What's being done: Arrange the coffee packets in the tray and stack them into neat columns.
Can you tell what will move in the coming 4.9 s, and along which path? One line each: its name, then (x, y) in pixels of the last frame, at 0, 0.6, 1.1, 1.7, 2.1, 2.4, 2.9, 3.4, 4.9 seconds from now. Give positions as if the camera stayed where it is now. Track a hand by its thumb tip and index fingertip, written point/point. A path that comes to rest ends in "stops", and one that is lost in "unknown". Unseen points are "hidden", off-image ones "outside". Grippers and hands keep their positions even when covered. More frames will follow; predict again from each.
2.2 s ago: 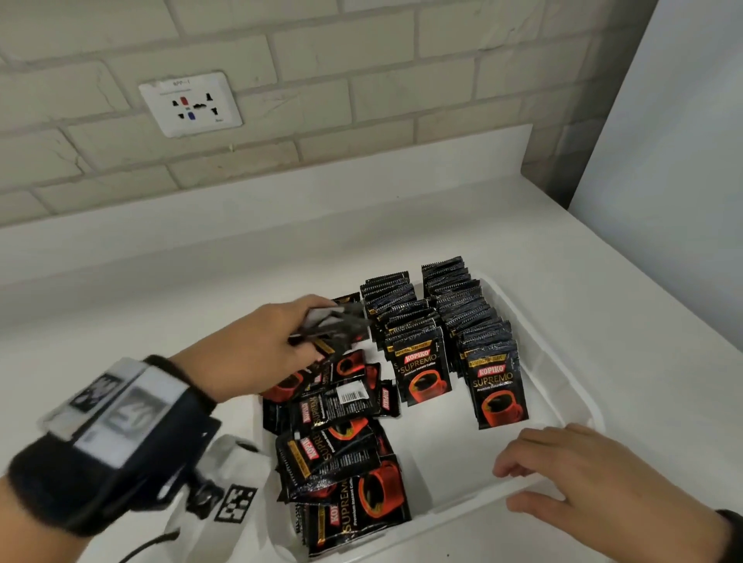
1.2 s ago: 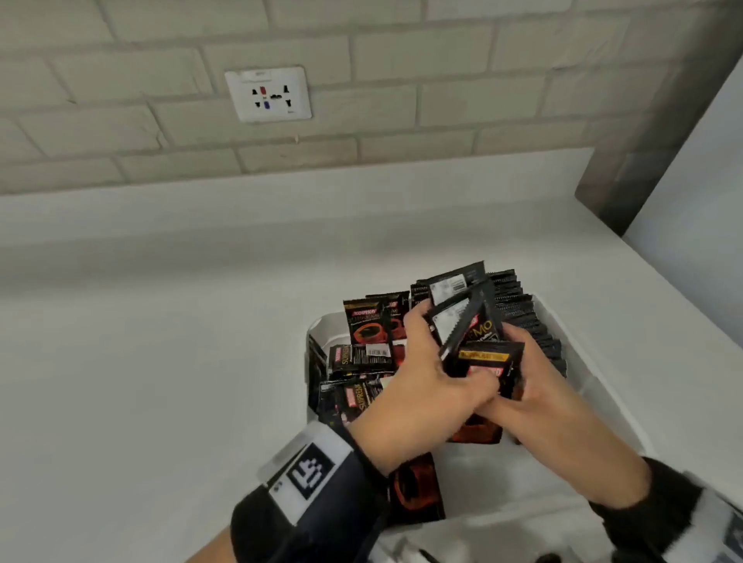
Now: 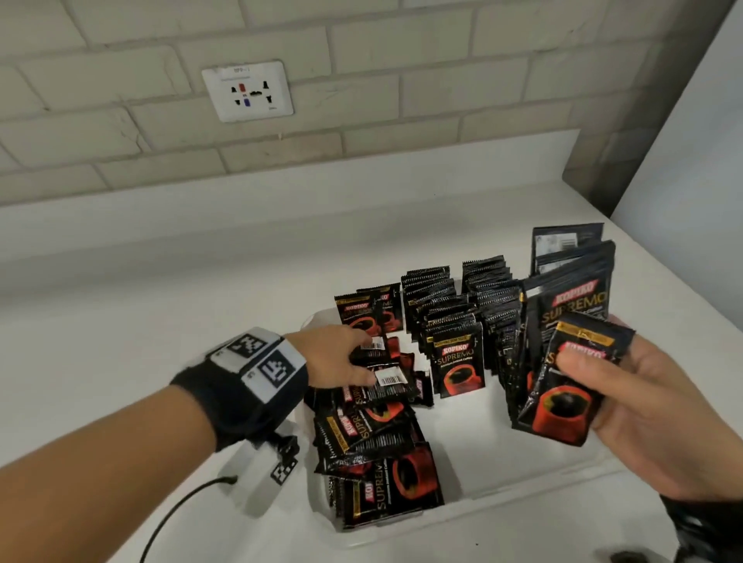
bunch of black coffee packets: (567, 331) (595, 334) (595, 335) (477, 348) (393, 312) (427, 298) (415, 312) (430, 316) (248, 287)
black coffee packet: (369, 348) (374, 354) (365, 288) hidden hidden hidden hidden hidden hidden
black coffee packet: hidden hidden hidden hidden hidden hidden hidden (449, 331) (493, 314)
left hand: (383, 376)/(377, 335) (372, 362)/(372, 341) (359, 291)/(384, 291) (510, 357)/(494, 324) (426, 289)/(419, 287) (477, 303)/(452, 279) (452, 290)/(433, 272) (471, 332)/(482, 308) (291, 303)/(297, 291)
right hand: (594, 398)/(531, 330) (625, 406)/(554, 334) (638, 417)/(553, 340) (486, 402)/(436, 338) (625, 347)/(537, 285) (534, 290)/(438, 301) (458, 331)/(464, 236) (443, 333)/(412, 283) (490, 276)/(506, 264)

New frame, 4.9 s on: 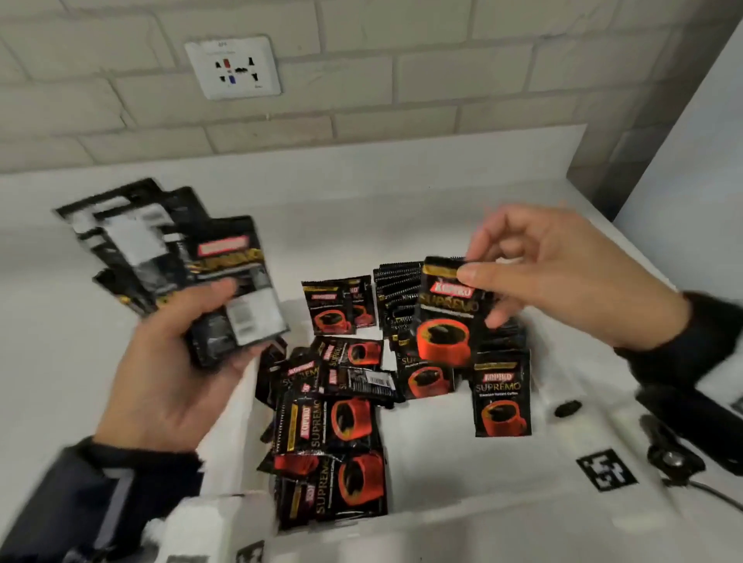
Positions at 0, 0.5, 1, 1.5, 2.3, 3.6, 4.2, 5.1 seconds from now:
bunch of black coffee packets: (174, 267) (66, 273) (143, 271) (281, 286) (371, 323) (323, 290) (347, 275) (280, 254)
black coffee packet: (449, 313) (331, 308) (333, 313) hidden hidden hidden hidden hidden
pair of joined black coffee packets: (232, 290) (134, 291) (189, 292) (354, 299) (490, 284) (451, 307) (426, 288) (383, 303)
black coffee packet: hidden hidden hidden hidden hidden (336, 290) (362, 286) (298, 265)
left hand: (227, 288)/(231, 274) (136, 282)/(130, 265) (197, 293)/(204, 277) (326, 295)/(358, 288) (427, 345)/(443, 337) (404, 320)/(417, 300) (434, 310)/(439, 295) (364, 303)/(356, 267)
right hand: (450, 272)/(465, 259) (319, 271)/(306, 282) (324, 278)/(314, 272) (361, 298)/(384, 295) (499, 289)/(475, 278) (483, 317)/(475, 269) (411, 280)/(419, 260) (374, 274)/(342, 225)

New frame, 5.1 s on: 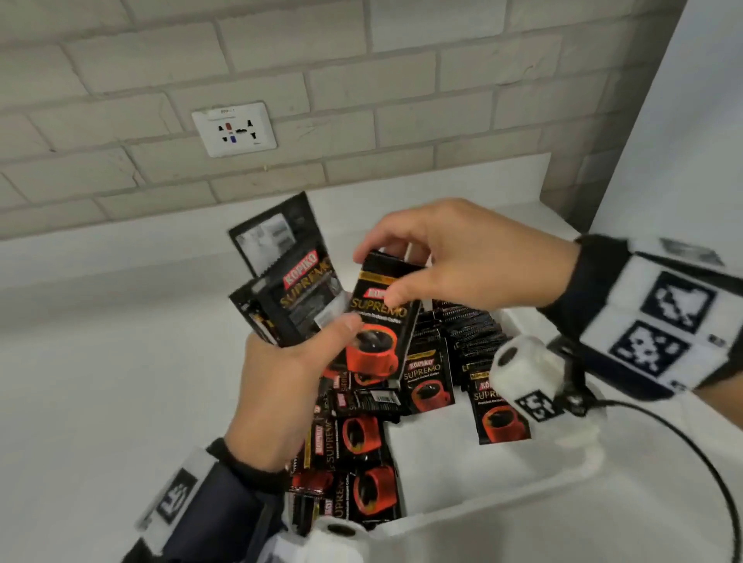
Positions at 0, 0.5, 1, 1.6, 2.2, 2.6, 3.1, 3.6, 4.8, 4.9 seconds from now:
bunch of black coffee packets: (293, 284) (86, 312) (141, 304) (168, 312) (238, 332) (293, 333) (302, 342) (356, 336) (283, 352) (286, 353)
pair of joined black coffee packets: (381, 319) (336, 341) (333, 338) (343, 361) (343, 341) (344, 338) (348, 332) stops
black coffee packet: (308, 293) (98, 314) (146, 304) (173, 307) (244, 327) (326, 341) (494, 298) (397, 338) (427, 384) (427, 385)
few black coffee packets: hidden hidden hidden hidden hidden (280, 289) (297, 304) (366, 295) (293, 310) (295, 310)
left hand: (365, 320)/(356, 291) (181, 310)/(173, 305) (213, 319)/(215, 306) (226, 331)/(235, 312) (247, 326)/(286, 321) (333, 351)/(343, 331) (324, 330)/(352, 337) (422, 368)/(420, 342) (316, 336)/(338, 343) (317, 337)/(341, 343)
right hand: (371, 296)/(342, 257) (331, 311)/(319, 310) (339, 327)/(331, 311) (342, 345)/(322, 339) (342, 323)/(331, 300) (341, 306)/(353, 303) (487, 304)/(502, 264) (395, 388)/(393, 351) (424, 356)/(421, 350) (422, 358)/(419, 344)

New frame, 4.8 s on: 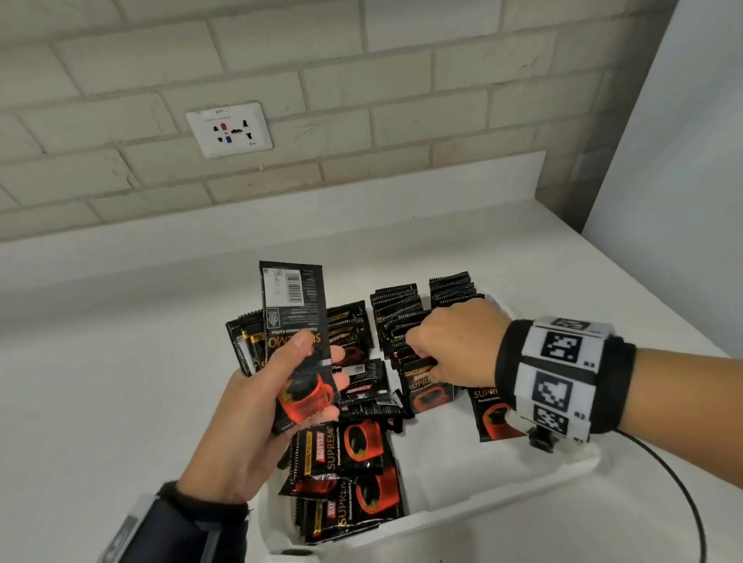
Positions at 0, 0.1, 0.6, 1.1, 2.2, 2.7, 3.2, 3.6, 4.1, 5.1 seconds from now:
bunch of black coffee packets: (284, 354) (287, 354) (344, 368) (380, 381) (355, 374) (362, 377) (369, 365) (150, 317) (149, 334) (249, 338)
few black coffee packets: (294, 311) (295, 311) (355, 331) (451, 349) (444, 378) (431, 392) (433, 393) (351, 304) (332, 344) (322, 337)
left hand: (318, 337)/(339, 344) (319, 338)/(341, 344) (366, 358)/(398, 354) (381, 338)/(429, 351) (391, 377)/(405, 361) (411, 376)/(421, 362) (410, 391)/(409, 360) (203, 311)/(211, 288) (213, 334)/(207, 299) (264, 325)/(285, 312)
right hand: (423, 355)/(420, 349) (421, 357)/(418, 343) (393, 313)/(398, 292) (448, 329)/(449, 341) (429, 367)/(413, 311) (419, 384)/(424, 352) (420, 379)/(395, 336) (353, 299)/(339, 275) (325, 326)/(319, 318) (290, 270)/(305, 259)

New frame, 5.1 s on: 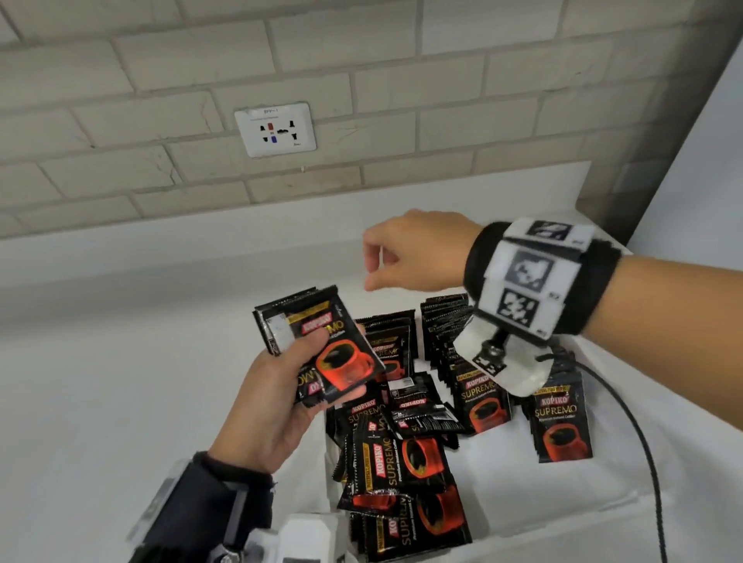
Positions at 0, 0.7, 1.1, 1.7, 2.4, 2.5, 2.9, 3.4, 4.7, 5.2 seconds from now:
bunch of black coffee packets: (316, 346) (383, 348) (414, 363) (426, 354) (386, 320) (399, 318) (441, 331) (383, 302) (394, 340) (390, 337)
few black coffee packets: (331, 346) (519, 297) (500, 353) (575, 304) (620, 309) (598, 320) (546, 338) (487, 321) (387, 291) (377, 311)
left hand: (334, 334)/(349, 320) (399, 344)/(426, 331) (458, 372)/(455, 340) (475, 357)/(478, 348) (452, 333)/(444, 313) (467, 334)/(454, 309) (517, 358)/(499, 314) (442, 330)/(440, 300) (382, 343)/(394, 328) (379, 342)/(396, 322)
right hand: (355, 277)/(368, 266) (507, 295)/(484, 280) (486, 352)/(451, 341) (540, 303)/(536, 289) (576, 316)/(571, 296) (569, 325)/(549, 302) (518, 329)/(504, 312) (452, 297)/(412, 250) (383, 282)/(365, 262) (379, 314)/(370, 305)

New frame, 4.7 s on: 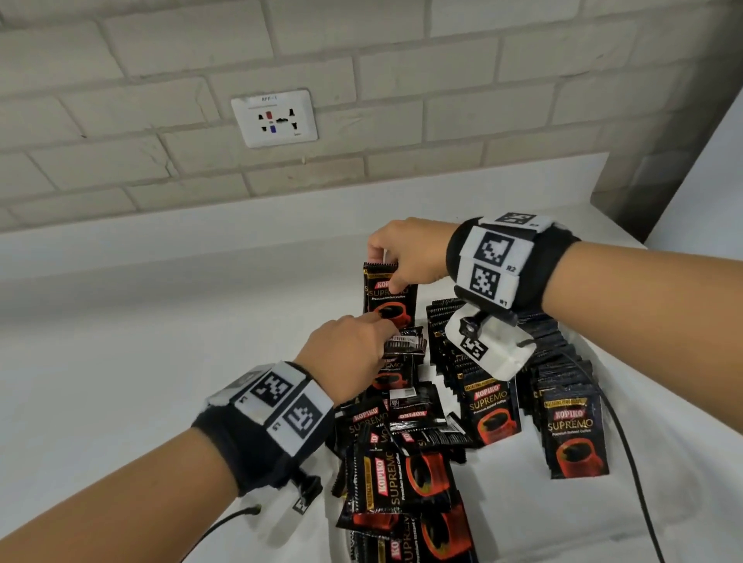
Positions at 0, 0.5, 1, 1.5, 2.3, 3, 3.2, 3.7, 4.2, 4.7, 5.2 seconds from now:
bunch of black coffee packets: (397, 345) (394, 342) (394, 334) (345, 287) (474, 379) (513, 352) (519, 351) (562, 393) (589, 421) (557, 349) (394, 367)
few black coffee packets: (390, 296) (380, 316) (393, 359) (387, 369) (387, 369) (387, 369) (387, 369) (387, 369) (387, 369) (387, 369) hidden
black coffee packet: hidden hidden hidden (345, 287) (585, 359) (636, 365) (608, 394) (572, 399) hidden hidden hidden
left hand: (384, 349)/(398, 332) (381, 347)/(400, 326) (386, 349)/(398, 316) (356, 268)/(388, 282) (479, 343)/(514, 357) (504, 358)/(501, 358) (519, 347)/(533, 362) (571, 383)/(564, 345) (566, 413)/(569, 352) (430, 434)/(429, 406) (438, 433)/(423, 397)
right hand: (387, 284)/(368, 262) (382, 317)/(373, 307) (386, 316)/(376, 308) (427, 257)/(421, 249) (598, 365)/(601, 370) (639, 393)/(658, 373) (622, 398)/(614, 381) (617, 410)/(571, 396) (611, 440)/(608, 318) (542, 346)/(530, 314) (392, 337)/(359, 333)

